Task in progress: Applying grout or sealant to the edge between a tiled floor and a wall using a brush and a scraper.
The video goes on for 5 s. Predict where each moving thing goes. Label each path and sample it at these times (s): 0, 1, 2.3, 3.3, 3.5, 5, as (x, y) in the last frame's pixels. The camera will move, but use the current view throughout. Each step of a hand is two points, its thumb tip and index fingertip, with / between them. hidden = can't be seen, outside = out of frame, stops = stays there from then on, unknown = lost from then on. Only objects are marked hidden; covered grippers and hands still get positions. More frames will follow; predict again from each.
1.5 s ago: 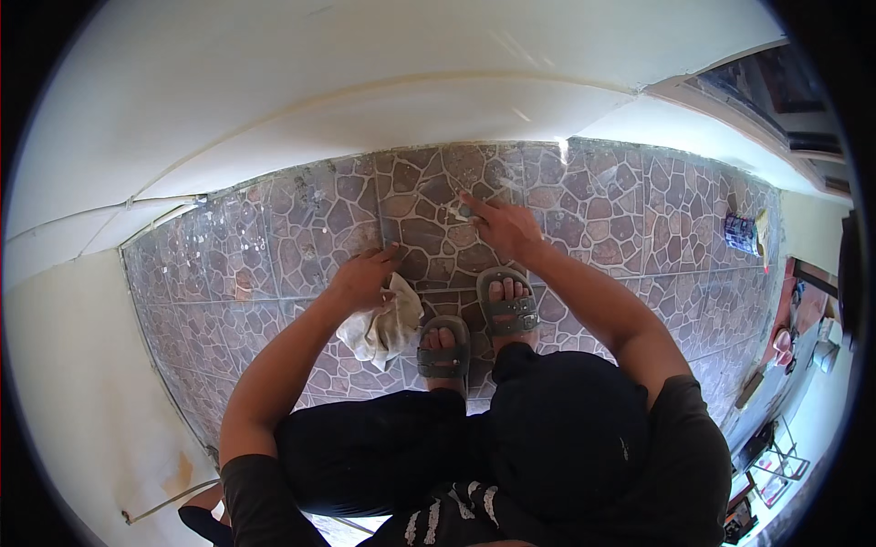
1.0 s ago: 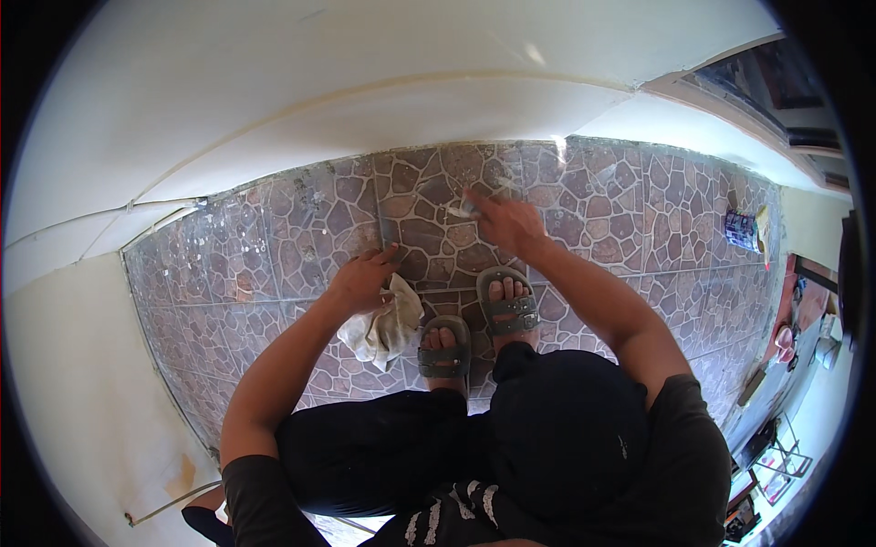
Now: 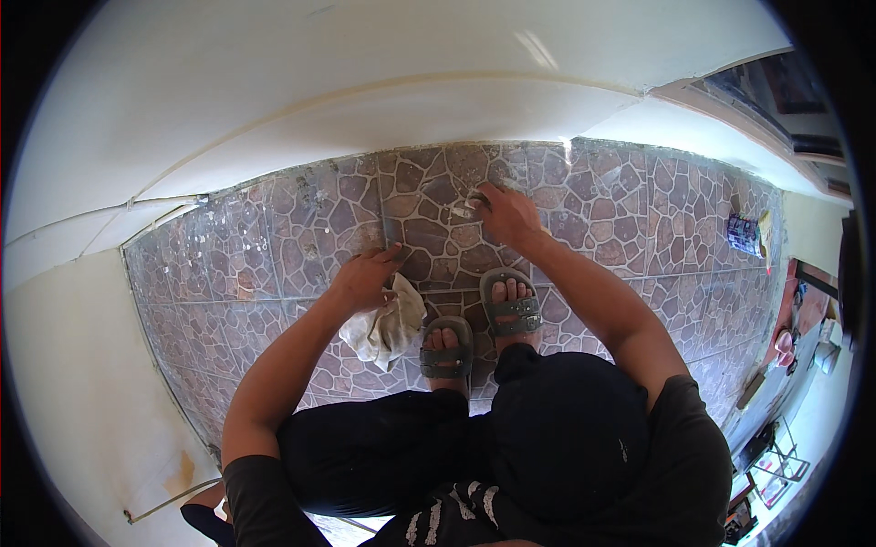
wooden-handled brush: (480, 202) (478, 202) (474, 224) (473, 218) (471, 219) (499, 242)
left hand: (391, 299)/(400, 263) (391, 297)/(400, 265) (390, 304)/(399, 269) (390, 299)/(400, 267) (389, 300)/(399, 267) (396, 325)/(406, 287)
right hand: (477, 207)/(480, 195) (475, 203)/(478, 193) (461, 219)/(462, 208) (460, 217)/(460, 206) (460, 218)/(461, 206) (495, 258)/(487, 239)

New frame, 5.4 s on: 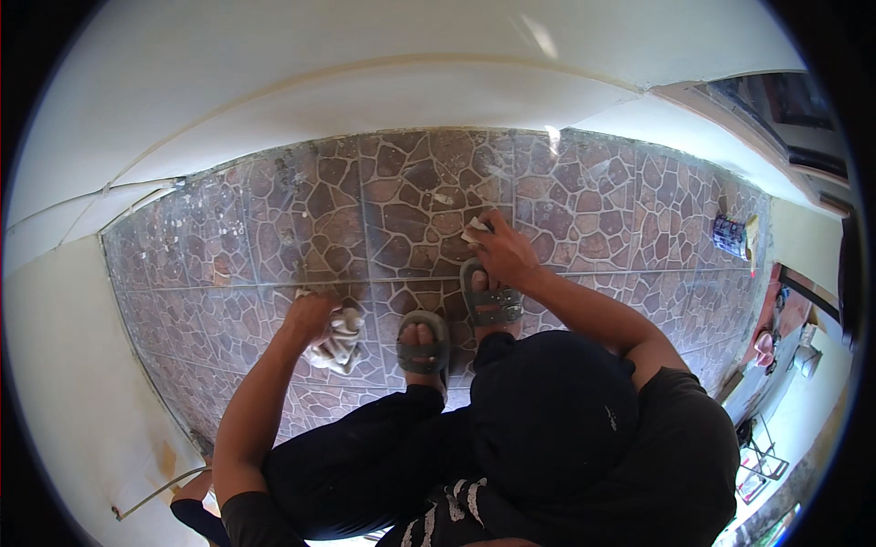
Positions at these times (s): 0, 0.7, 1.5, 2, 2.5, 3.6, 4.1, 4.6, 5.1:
wooden-handled brush: (478, 231) (523, 232) (546, 240) (512, 256) (501, 246) (505, 237) (509, 253) (519, 246) (518, 246)
left hand: (326, 327)/(341, 310) (406, 268)/(402, 226) (401, 262)/(411, 234) (388, 248)/(400, 213) (343, 298)/(368, 261) (376, 260)/(410, 224) (380, 259)/(407, 221) (445, 246)/(430, 188) (454, 262)/(429, 200)
right hand: (473, 244)/(466, 227) (518, 238)/(526, 217) (546, 251)/(548, 222) (508, 265)/(509, 245) (499, 255)/(500, 236) (506, 250)/(506, 231) (508, 260)/(510, 240) (509, 252)/(524, 232) (511, 246)/(526, 240)

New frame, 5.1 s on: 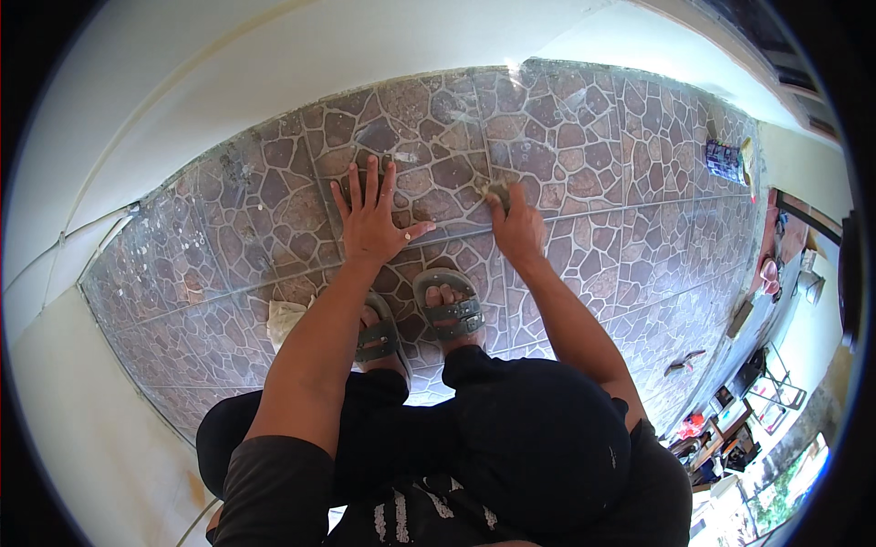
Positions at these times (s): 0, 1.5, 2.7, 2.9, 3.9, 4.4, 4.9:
wooden-handled brush: (497, 196) (440, 144) (452, 148) (454, 184) (452, 196) (453, 184) (450, 176)
right hand: (490, 196)/(504, 188) (433, 160)/(435, 128) (443, 163)/(454, 130) (454, 190)/(456, 162) (452, 201)/(451, 183) (452, 198)/(450, 179) (448, 192)/(445, 173)

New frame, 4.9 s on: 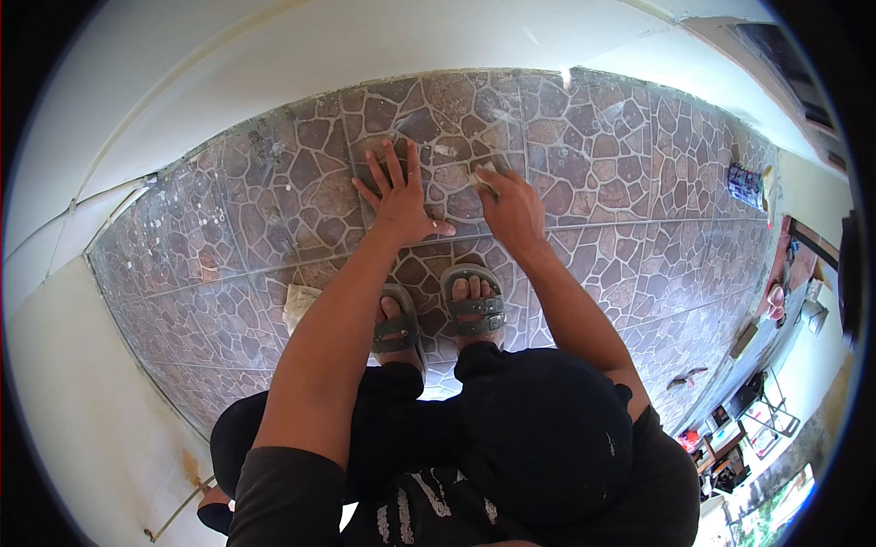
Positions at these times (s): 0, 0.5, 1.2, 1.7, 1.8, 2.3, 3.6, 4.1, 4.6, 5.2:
wooden-handled brush: (485, 175) (487, 187) (480, 173) (502, 155) (492, 172) (488, 103) (541, 139) (571, 115) (522, 89) (479, 107)
right hand: (482, 190)/(480, 171) (483, 192)/(481, 173) (478, 187)/(476, 168) (508, 183)/(515, 140) (510, 192)/(501, 152) (500, 123)/(487, 102) (532, 151)/(518, 128) (544, 115)/(554, 110) (523, 89)/(527, 81) (485, 102)/(484, 93)

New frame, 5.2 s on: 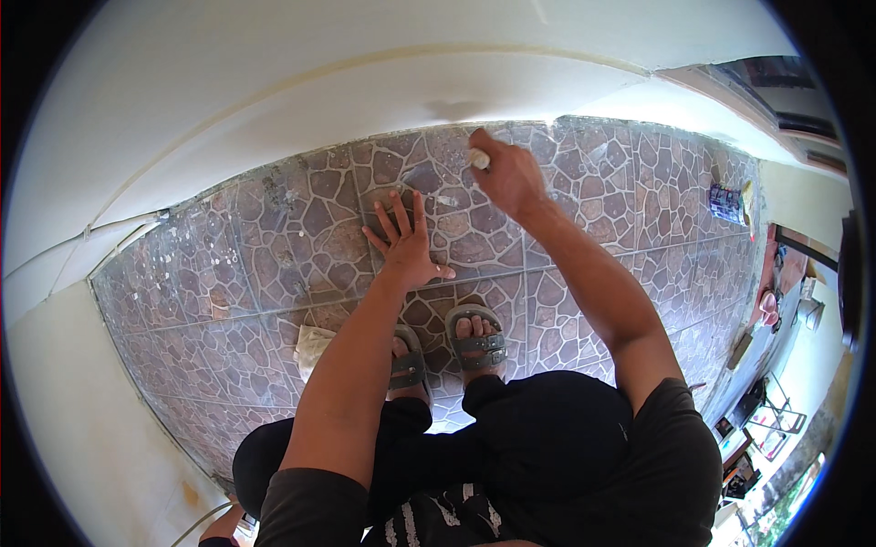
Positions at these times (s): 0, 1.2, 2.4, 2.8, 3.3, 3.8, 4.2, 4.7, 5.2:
wooden-handled brush: (478, 157) (469, 171) (535, 225) (513, 232) (558, 195) (545, 176) (545, 167) (550, 155) (493, 243)
right hand: (483, 152)/(483, 143) (473, 182)/(461, 169) (522, 220)/(524, 208) (511, 222)/(507, 208) (551, 183)/(550, 169) (553, 165)/(548, 149) (548, 161)/(544, 149) (551, 154)/(547, 144) (493, 229)/(481, 209)

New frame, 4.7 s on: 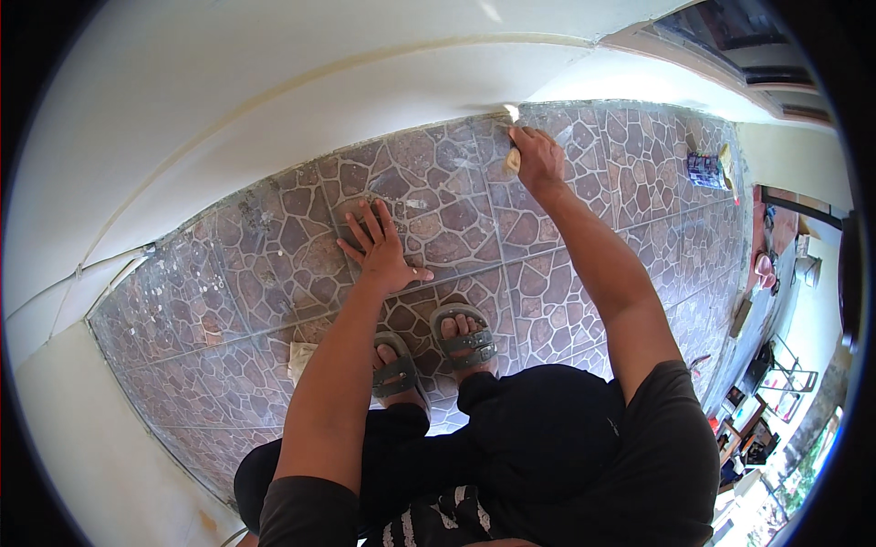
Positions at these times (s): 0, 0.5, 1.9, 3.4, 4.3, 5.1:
wooden-handled brush: (513, 146) (466, 241) (463, 183) (438, 246) (428, 239) (431, 255)
right hand: (514, 145)/(508, 136) (465, 228)/(450, 209) (442, 187)/(443, 182) (430, 229)/(424, 219) (423, 217)/(419, 211) (423, 229)/(421, 222)

